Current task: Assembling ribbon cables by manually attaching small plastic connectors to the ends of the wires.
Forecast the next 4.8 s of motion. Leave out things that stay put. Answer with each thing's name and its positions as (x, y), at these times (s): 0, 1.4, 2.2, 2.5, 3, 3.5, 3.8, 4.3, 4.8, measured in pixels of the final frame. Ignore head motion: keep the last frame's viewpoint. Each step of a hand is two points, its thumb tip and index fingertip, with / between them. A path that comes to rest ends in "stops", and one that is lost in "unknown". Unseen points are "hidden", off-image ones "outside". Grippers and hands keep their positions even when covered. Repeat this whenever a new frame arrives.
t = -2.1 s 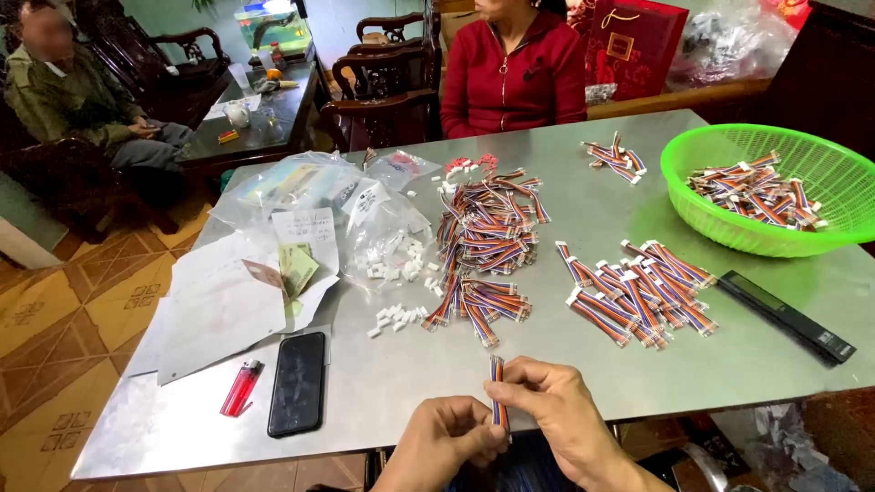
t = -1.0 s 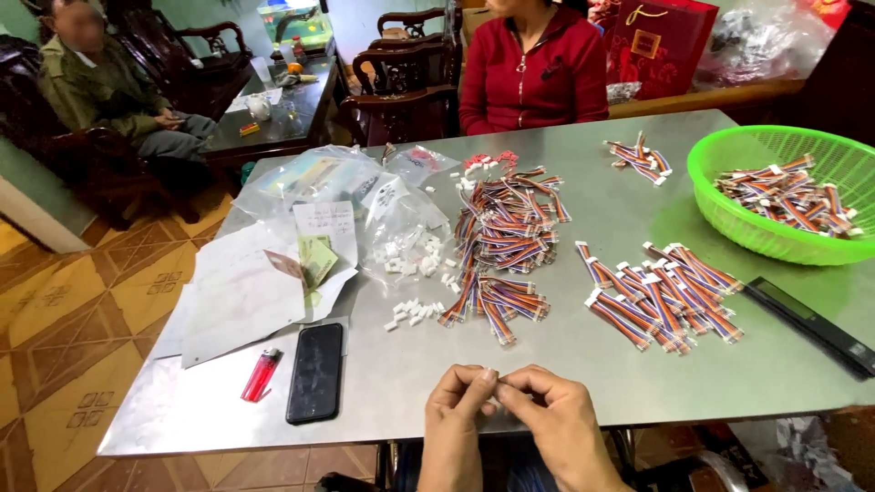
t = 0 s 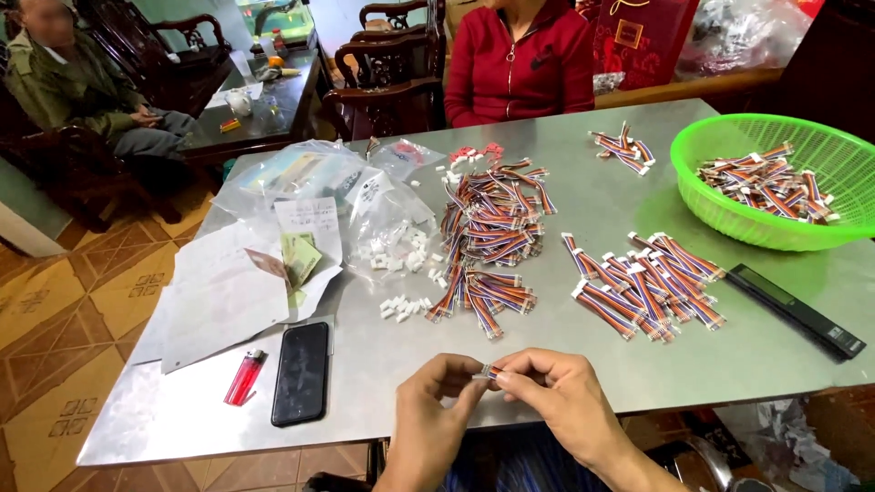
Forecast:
small white plastic connector: (484, 372) (483, 378) (481, 381) (483, 382) (480, 380) (484, 380) (481, 378) (487, 377) (502, 374)
left hand: (486, 381)/(484, 372) (480, 371)/(492, 365) (481, 380)/(489, 371) (481, 381)/(493, 374) (477, 378)/(488, 370) (483, 379)/(493, 371) (478, 377)/(488, 369) (484, 375)/(489, 392) (498, 372)/(497, 387)
right hand: (499, 377)/(494, 388) (498, 381)/(504, 404) (497, 384)/(496, 400) (495, 385)/(496, 393) (493, 381)/(488, 396) (491, 388)/(500, 400) (489, 385)/(492, 397) (491, 386)/(498, 409) (502, 384)/(505, 398)

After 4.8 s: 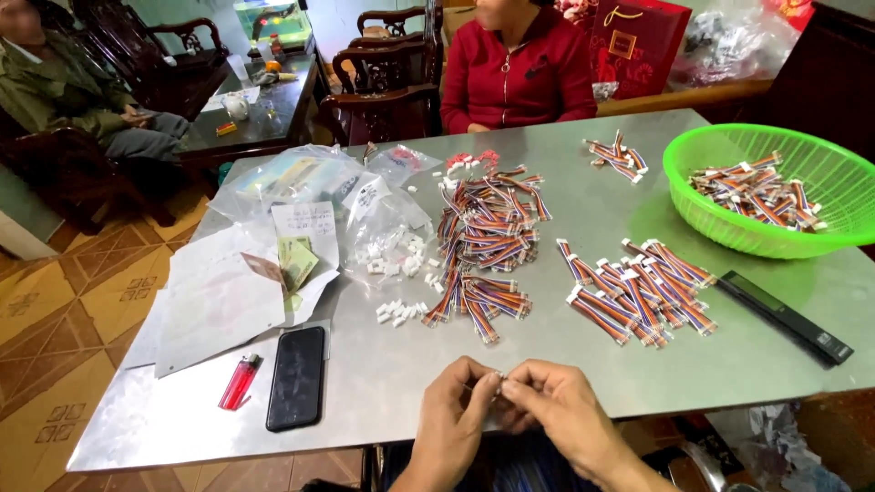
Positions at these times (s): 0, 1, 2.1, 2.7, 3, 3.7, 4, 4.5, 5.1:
multicolored ribbon cable: (502, 385) (601, 332) stops
multicolored ribbon cable: (481, 323) hidden (498, 387) (517, 430) (492, 383) (498, 367) (498, 368) (488, 377) (494, 382)
small white plastic connector: (500, 377) hidden (572, 309) stops
left hand: (496, 375)/(495, 391) (449, 340)/(439, 318) (489, 396)/(477, 364) (488, 380)/(485, 390) (486, 370)/(486, 377) (446, 360)/(444, 357) (467, 366)/(471, 366) (472, 365)/(481, 359) (478, 373)/(490, 368)
right hand: (499, 387)/(502, 402) (504, 333)/(497, 306) (486, 376)/(506, 393) (493, 404)/(510, 418) (491, 381)/(488, 389) (500, 370)/(505, 386) (497, 370)/(498, 385) (492, 379)/(489, 393) (495, 382)/(501, 403)

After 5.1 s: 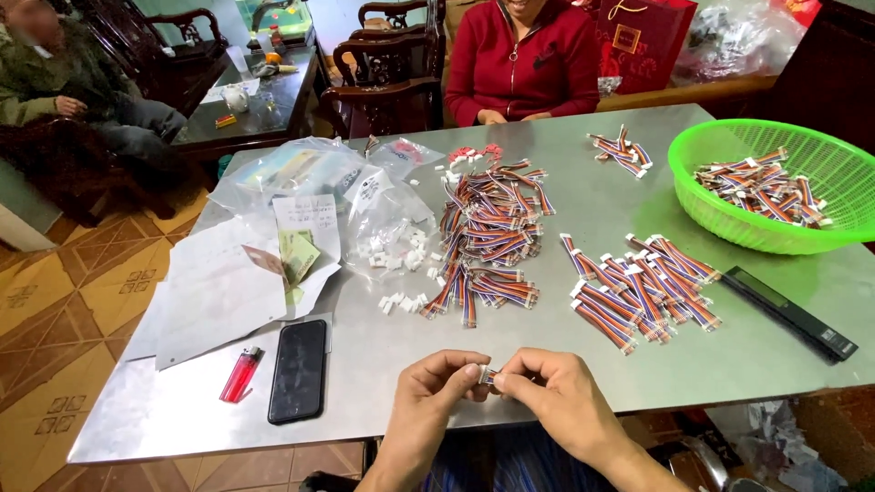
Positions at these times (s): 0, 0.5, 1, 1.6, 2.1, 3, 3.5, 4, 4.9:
multicolored ribbon cable: (495, 377) (495, 377) (492, 374) (493, 370) (486, 366) (489, 378) (485, 376) (497, 378) (599, 343)
multicolored ribbon cable: (468, 306) (468, 306) (468, 306) (468, 306) (468, 306) (468, 306) (468, 306) (468, 306) (482, 322)
small white plastic connector: (484, 374) (482, 374) (482, 370) (484, 366) (478, 363) (484, 364) (488, 365) (496, 370) (541, 341)
left hand: (479, 368)/(491, 363) (479, 373)/(487, 364) (479, 371)/(488, 360) (480, 366)/(489, 355) (473, 365)/(482, 356) (486, 360)/(484, 380) (484, 358)/(475, 385) (490, 367)/(485, 386) (439, 311)/(442, 303)
right hand: (496, 377)/(502, 398) (497, 378)/(496, 388) (496, 374)/(497, 390) (490, 375)/(493, 386) (485, 371)/(482, 383) (486, 378)/(487, 389) (486, 376)/(489, 392) (492, 382)/(499, 401) (493, 347)/(495, 308)

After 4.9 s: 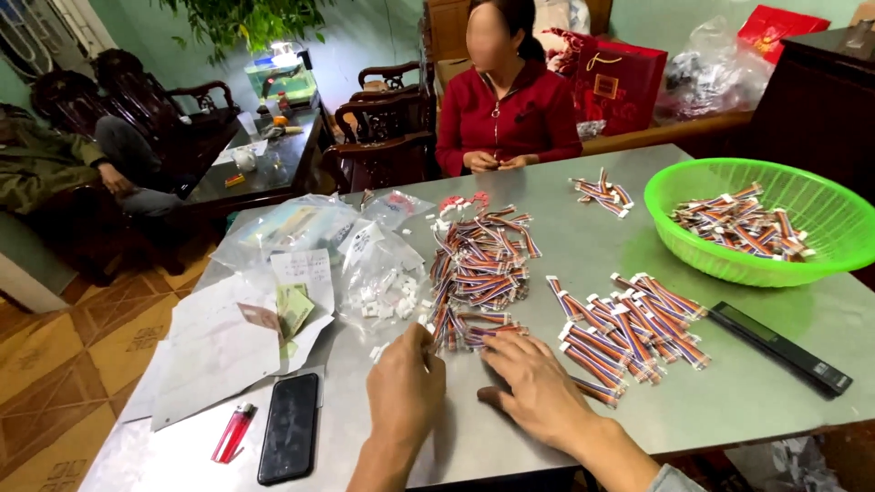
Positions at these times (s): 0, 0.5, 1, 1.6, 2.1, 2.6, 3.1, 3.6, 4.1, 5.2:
multicolored ribbon cable: (462, 370) (470, 378) (485, 426) (496, 479) (483, 420) (501, 400) (488, 411) (483, 424) (485, 423) (487, 431)
small white plastic connector: (517, 387) (540, 371) stops
small white plastic connector: hidden hidden hidden hidden hidden hidden (447, 412) (474, 418) (476, 419) (479, 429)
left hand: (424, 359)/(427, 351) (474, 409)/(450, 393) (492, 459)/(468, 423) (483, 431)/(478, 434) (479, 408)/(478, 420) (385, 355)/(372, 366) (452, 416)/(446, 407) (469, 412)/(477, 405) (471, 412)/(481, 408) (474, 422)/(481, 417)
right hand: (481, 394)/(482, 354) (464, 405)/(471, 415) (476, 425)/(486, 434) (476, 449)/(491, 465) (483, 421)/(482, 429) (503, 403)/(502, 415) (487, 414)/(486, 423) (486, 425)/(486, 439) (489, 424)/(487, 439) (491, 428)/(506, 453)

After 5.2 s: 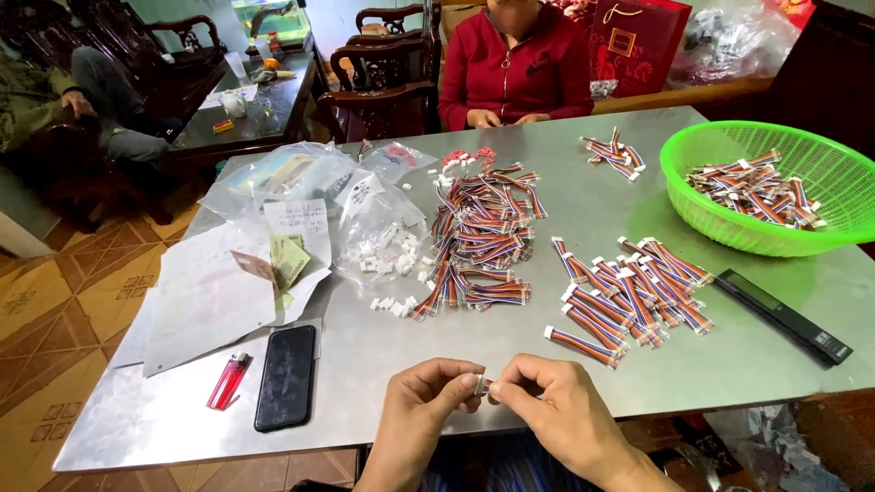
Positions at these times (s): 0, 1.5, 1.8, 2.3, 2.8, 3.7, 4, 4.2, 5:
multicolored ribbon cable: (489, 388) (482, 390) (484, 389) (478, 386) (480, 371) (551, 325) (617, 288) stops
multicolored ribbon cable: hidden hidden hidden hidden (491, 294) (491, 294) (491, 294) (504, 295) (492, 340)
small white plastic connector: (480, 385) (473, 386) (475, 385) (471, 382) (477, 364) hidden hidden hidden (581, 291)
left hand: (476, 378)/(483, 374) (470, 385)/(476, 379) (472, 385)/(481, 380) (469, 383)/(478, 379) (473, 371)/(477, 385) (498, 406)/(499, 395) unknown
right hand: (493, 385)/(506, 409) (484, 388)/(481, 402) (478, 397)/(484, 405) (480, 392)/(478, 399) (483, 384)/(484, 400) (545, 347)/(545, 347) (530, 304)/(538, 297) (523, 307)/(521, 289) (491, 355)/(495, 364)

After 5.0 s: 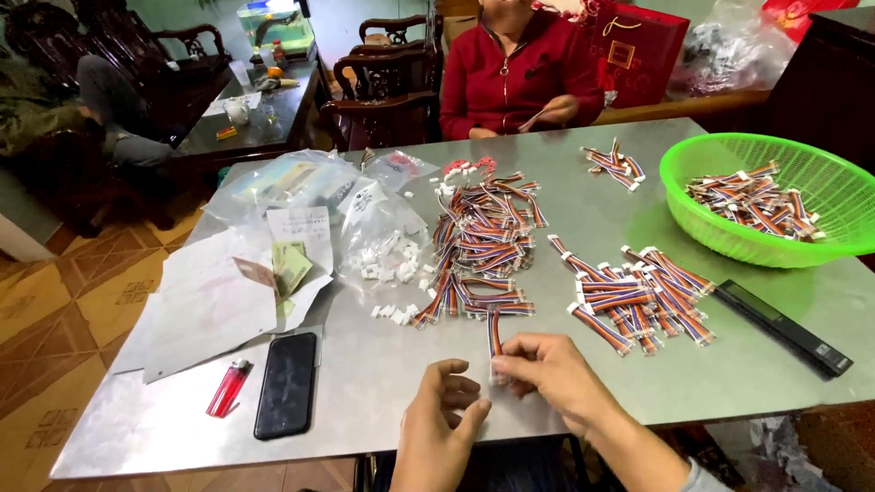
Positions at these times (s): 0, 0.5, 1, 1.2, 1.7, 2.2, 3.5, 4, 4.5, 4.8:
multicolored ribbon cable: (494, 344) (480, 370) (477, 383) (484, 395) (487, 437) (470, 388) (497, 377) (486, 387) (494, 392) (500, 394)
small white plastic connector: hidden hidden hidden hidden hidden hidden (462, 380) (475, 383) (480, 390) (484, 393)
left hand: (488, 405)/(468, 368) (485, 413)/(470, 378) (490, 425)/(476, 371) (492, 438)/(484, 377) (480, 394)/(474, 399) (471, 379)/(465, 395) (461, 382)/(463, 378) (470, 378)/(478, 371) (475, 388)/(483, 378) (482, 397)/(488, 383)
right hand: (491, 361)/(495, 370) (471, 401)/(477, 404) (472, 394)/(479, 405) (479, 386)/(487, 397) (468, 408)/(476, 423) (475, 395)/(472, 406) (491, 382)/(488, 394) (493, 387)/(490, 404) (497, 389)/(503, 410) (499, 396)/(501, 410)

